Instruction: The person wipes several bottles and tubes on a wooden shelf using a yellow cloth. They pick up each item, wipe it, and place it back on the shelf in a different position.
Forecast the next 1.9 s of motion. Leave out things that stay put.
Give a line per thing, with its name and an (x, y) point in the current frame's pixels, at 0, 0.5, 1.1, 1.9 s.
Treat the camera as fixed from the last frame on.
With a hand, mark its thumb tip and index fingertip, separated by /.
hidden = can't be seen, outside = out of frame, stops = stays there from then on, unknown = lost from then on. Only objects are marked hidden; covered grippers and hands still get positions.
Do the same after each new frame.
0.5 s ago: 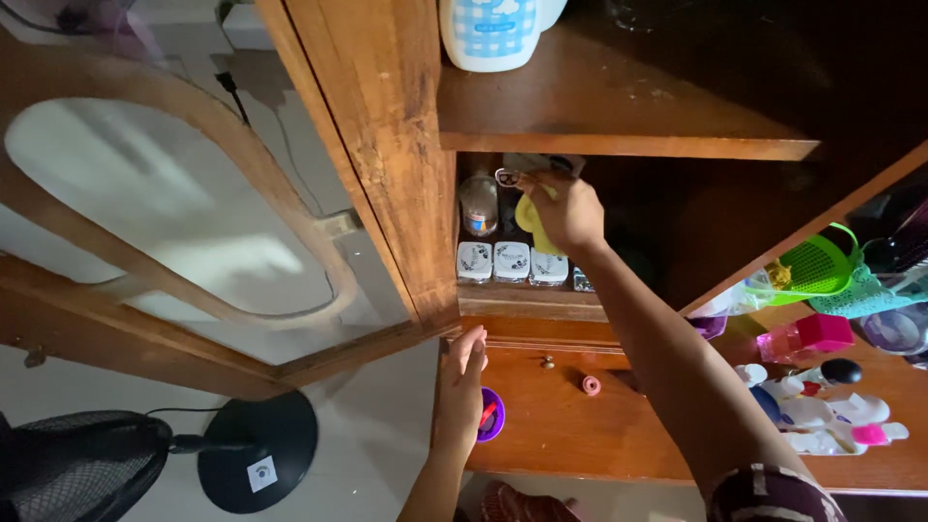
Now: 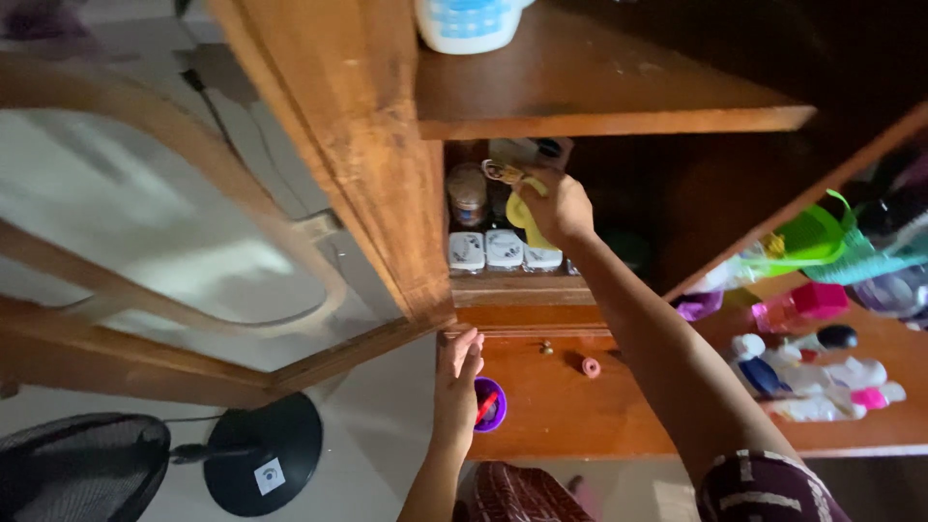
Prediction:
yellow cloth: (525, 213) (638, 396) (774, 517) (601, 342)
small bottle with white cap: (745, 349) (745, 349) (727, 344) (605, 362)
left hand: (471, 349)/(475, 333) (582, 380)/(580, 369) (717, 362)/(707, 325) (591, 368)/(584, 346)
right hand: (520, 191)/(526, 176) (640, 383)/(654, 355) (790, 498)/(801, 481) (608, 362)/(601, 345)

